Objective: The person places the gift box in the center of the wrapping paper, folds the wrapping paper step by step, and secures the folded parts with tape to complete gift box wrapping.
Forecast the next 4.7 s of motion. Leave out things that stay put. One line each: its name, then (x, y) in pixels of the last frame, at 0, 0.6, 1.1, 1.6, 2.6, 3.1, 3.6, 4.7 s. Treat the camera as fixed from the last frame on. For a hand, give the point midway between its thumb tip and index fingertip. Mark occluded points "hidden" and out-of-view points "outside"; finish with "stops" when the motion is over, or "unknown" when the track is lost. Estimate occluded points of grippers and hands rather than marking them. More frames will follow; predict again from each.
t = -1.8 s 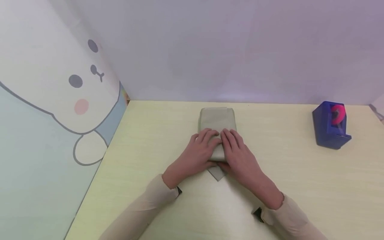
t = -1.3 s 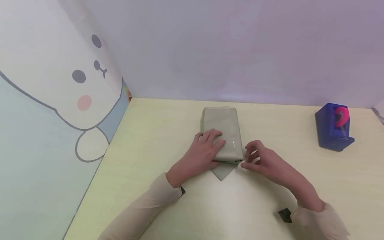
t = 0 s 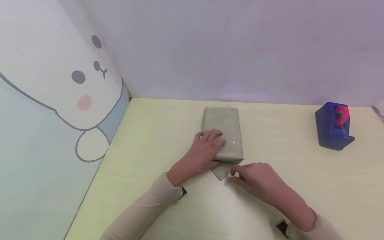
right hand: (234, 180) (227, 181) (227, 176) (228, 172) (230, 168) (227, 164) (242, 158) (237, 155)

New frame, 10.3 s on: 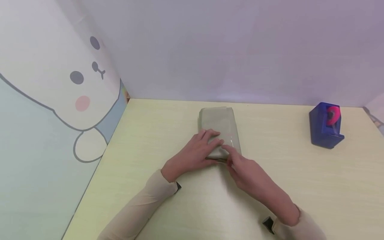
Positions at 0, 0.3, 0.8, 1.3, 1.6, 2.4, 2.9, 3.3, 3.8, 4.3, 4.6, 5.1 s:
left hand: (222, 155) (222, 156) (220, 156) (221, 154) (221, 155) (220, 154) (221, 155) (222, 154) (223, 153) (218, 149) (205, 129) (205, 132)
right hand: (227, 159) (224, 158) (221, 156) (218, 160) (218, 159) (221, 153) (222, 153) (226, 155) (232, 154) (236, 151) (246, 139) (240, 146)

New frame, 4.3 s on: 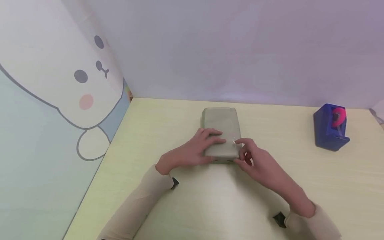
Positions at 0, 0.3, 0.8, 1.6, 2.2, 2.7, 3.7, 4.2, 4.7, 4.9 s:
gift box wrapped in grey-green paper: (221, 135) (223, 135) (224, 134) (231, 155) stops
left hand: (221, 149) (207, 129) (207, 132) (209, 149) (211, 145) (209, 144) (208, 143) (211, 142) (231, 165) (232, 163)
right hand: (238, 152) (249, 140) (243, 146) (248, 164) (248, 146) (248, 145) (245, 144) (242, 147) stops

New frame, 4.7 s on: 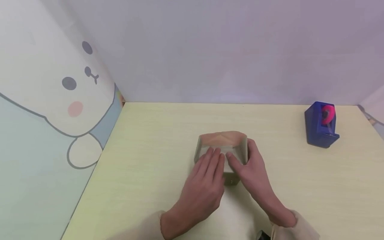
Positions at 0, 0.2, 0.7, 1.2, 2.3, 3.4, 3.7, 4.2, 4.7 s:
left hand: (223, 168) (224, 166) (225, 166) (228, 167) (230, 164) (233, 165) (233, 165) (231, 167) (230, 166)
right hand: (233, 147) (233, 147) (236, 145) (243, 150) (251, 149) (250, 169) (250, 158) (253, 146) (251, 167)

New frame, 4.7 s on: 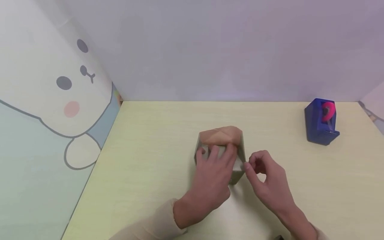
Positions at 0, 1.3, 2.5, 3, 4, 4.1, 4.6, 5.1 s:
left hand: (228, 166) (221, 167) (194, 167) (196, 160) (193, 153) (192, 152) (195, 146) (206, 178)
right hand: (250, 166) (241, 167) (215, 160) (211, 157) stops

